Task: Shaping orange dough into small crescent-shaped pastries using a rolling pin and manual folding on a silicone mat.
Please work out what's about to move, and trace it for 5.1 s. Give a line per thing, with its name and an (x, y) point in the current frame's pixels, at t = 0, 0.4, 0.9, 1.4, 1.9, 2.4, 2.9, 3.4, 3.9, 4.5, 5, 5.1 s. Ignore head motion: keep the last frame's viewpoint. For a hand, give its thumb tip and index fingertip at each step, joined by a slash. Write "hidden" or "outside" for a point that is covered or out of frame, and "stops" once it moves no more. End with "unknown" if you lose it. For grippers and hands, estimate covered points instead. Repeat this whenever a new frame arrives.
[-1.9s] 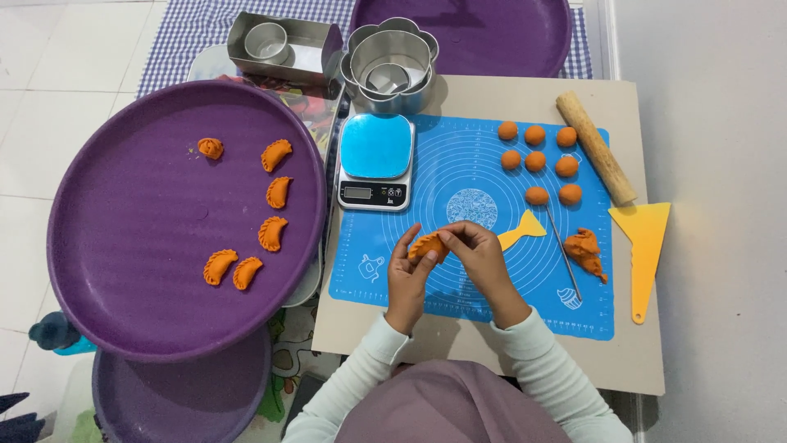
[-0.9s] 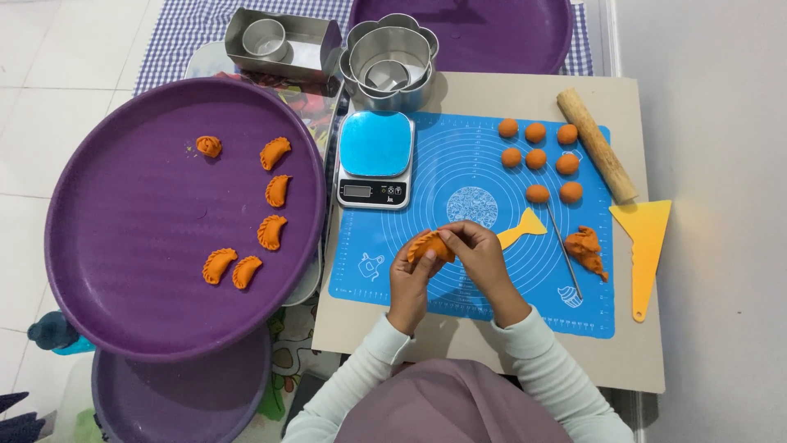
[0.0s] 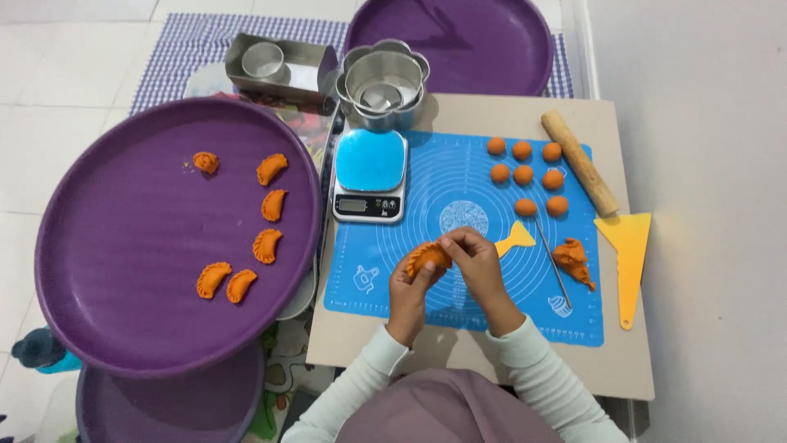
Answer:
right hand: (443, 238)/(439, 241) (440, 245)/(434, 246) (449, 239)/(437, 249) (440, 246)/(434, 248) (442, 245)/(437, 251) (439, 247)/(433, 244) (445, 246)/(440, 253) (442, 246)/(436, 244) (445, 244)/(437, 256) (438, 250)/(437, 249) stops

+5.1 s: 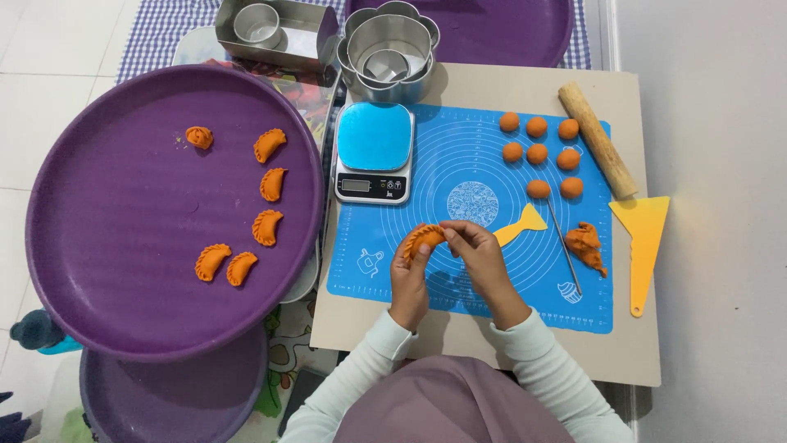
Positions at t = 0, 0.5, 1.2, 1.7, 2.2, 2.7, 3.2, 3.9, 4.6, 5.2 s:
orange crescent pastry: (424, 239) (427, 237) (428, 239) (426, 239) (427, 240) (428, 240) (427, 241) (420, 237) (226, 199) (227, 196)
left hand: (424, 242)/(421, 225) (430, 244)/(426, 224) (431, 244)/(427, 225) (428, 241)/(425, 224) (429, 244)/(431, 229) (430, 244)/(428, 228) (431, 246)/(427, 229) (417, 241)/(423, 230) (231, 203)/(227, 200) (229, 199)/(224, 198)
right hand: (448, 229)/(441, 226) (449, 226)/(442, 232) (449, 235)/(446, 227) (456, 233)/(448, 229) (444, 244)/(447, 238) (446, 246)/(449, 237) (452, 247)/(448, 237) (452, 243)/(452, 225) (444, 269)/(442, 254) (445, 269)/(442, 253)

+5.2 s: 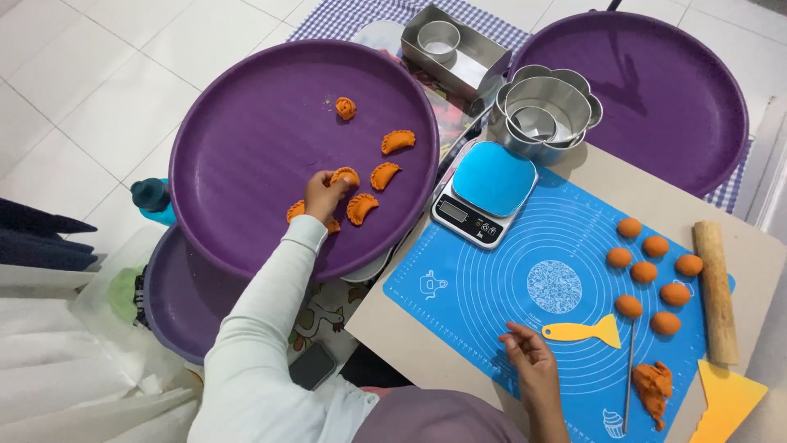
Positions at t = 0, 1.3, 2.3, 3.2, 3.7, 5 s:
orange crescent pastry: (346, 177) (345, 189) (339, 192) stops
orange crescent pastry: (295, 212) (295, 212) (306, 212) (306, 211) (308, 209) (310, 224)
left hand: (346, 181)/(341, 177) (340, 190)/(338, 182) (301, 206)/(300, 197) (305, 218)/(304, 206) (310, 219)/(310, 204) (482, 298)/(486, 279)
right hand: (507, 342)/(510, 325) (502, 342)/(502, 328) (509, 341)/(506, 327) (507, 344)/(508, 330) (510, 346)/(509, 331) (626, 318)/(653, 300)

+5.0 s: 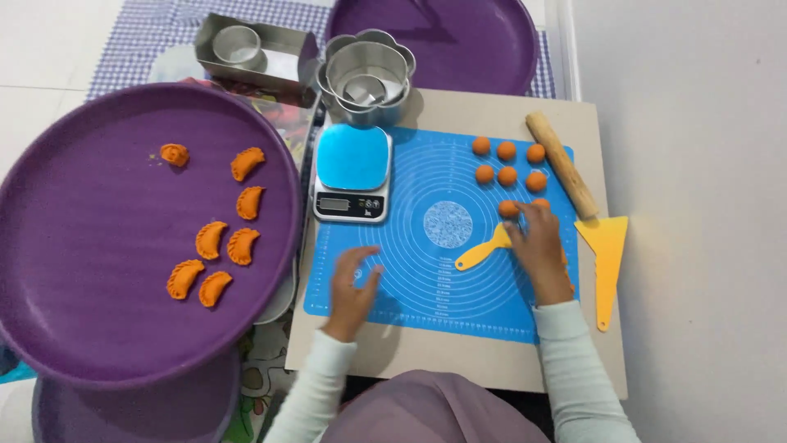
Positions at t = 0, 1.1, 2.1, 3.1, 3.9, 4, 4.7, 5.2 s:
orange dough ball: (508, 209) (429, 319) (454, 338) (452, 297) (443, 298) (449, 296) (418, 280) (423, 283)
small yellow spatula: (484, 249) (484, 249) (484, 249) (484, 249) (484, 249) (484, 249) (494, 249) (512, 246)
left hand: (381, 267)/(378, 250) (439, 331)/(449, 311) (460, 355)/(453, 335) (455, 310)/(447, 306) (449, 307)/(444, 303) (460, 314)/(442, 284) (422, 278)/(418, 272) (426, 281)/(421, 276)
right hand: (503, 225)/(513, 202) (430, 333)/(431, 317) (476, 308)/(470, 330) (482, 261)/(442, 273) (454, 286)/(445, 286) (475, 272)/(455, 285) (454, 290)/(455, 277) (505, 283)/(503, 273)

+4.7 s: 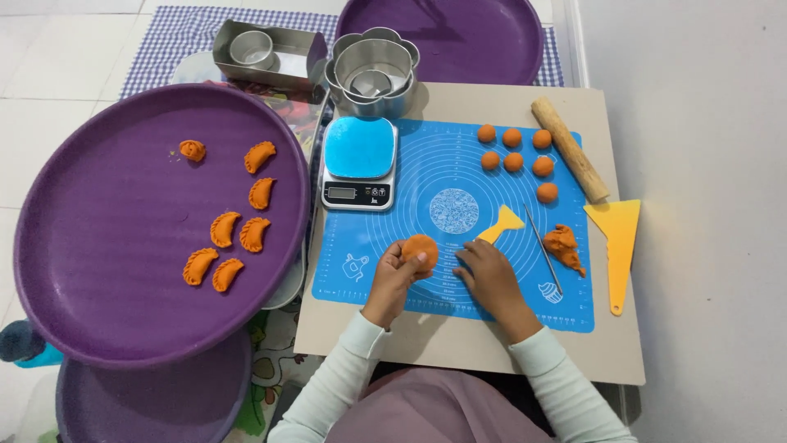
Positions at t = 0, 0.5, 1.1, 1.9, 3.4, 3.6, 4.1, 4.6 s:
orange dough ball: (419, 255) (424, 259) (448, 287) (460, 285) (457, 290) (456, 287) (454, 290) (449, 291)
small yellow spatula: (497, 229) (514, 224) stops
left hand: (423, 253)/(420, 248) (427, 256)/(423, 252) (453, 303)/(453, 279) (461, 303)/(453, 277) (457, 305)/(457, 284) (455, 299)/(457, 288) (456, 303)/(457, 278) (448, 298)/(447, 296)
right hand: (457, 267)/(458, 254) (508, 259)/(505, 249) (461, 253)/(460, 272) (490, 257)/(473, 278) (481, 266)/(470, 284) (492, 254)/(471, 277) (488, 267)/(471, 283) (504, 257)/(457, 267)

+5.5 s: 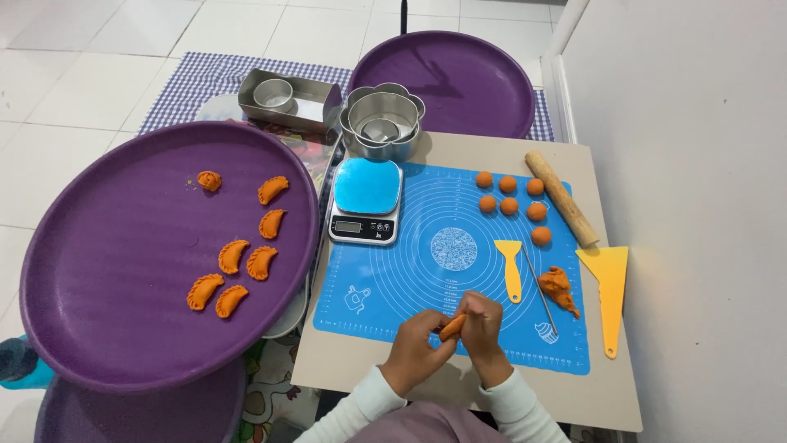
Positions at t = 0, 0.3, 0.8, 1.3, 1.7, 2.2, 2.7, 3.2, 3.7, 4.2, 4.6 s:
orange dough ball: (453, 326) (460, 322) (452, 328) (446, 325) (455, 333) (447, 331) (445, 340) (449, 331) (443, 331) (450, 335) (448, 343)
left hand: (452, 339)/(451, 331) (458, 338)/(458, 329) (455, 339)/(451, 327) (445, 333)/(442, 335) (456, 347)/(456, 332) (444, 344)/(444, 320) (444, 350)/(444, 344) (440, 342)/(451, 330) (446, 338)/(447, 328) (449, 347)/(451, 335) (443, 355)/(446, 340)
right hand: (475, 303)/(462, 322) (491, 287)/(473, 313) (478, 301)/(465, 323) (475, 303)/(446, 305) (494, 301)/(474, 326) (453, 336)/(455, 337) (444, 354)/(452, 322) (460, 336)/(460, 313) (456, 336)/(455, 320) (462, 334)/(459, 333) (454, 342)/(452, 340)

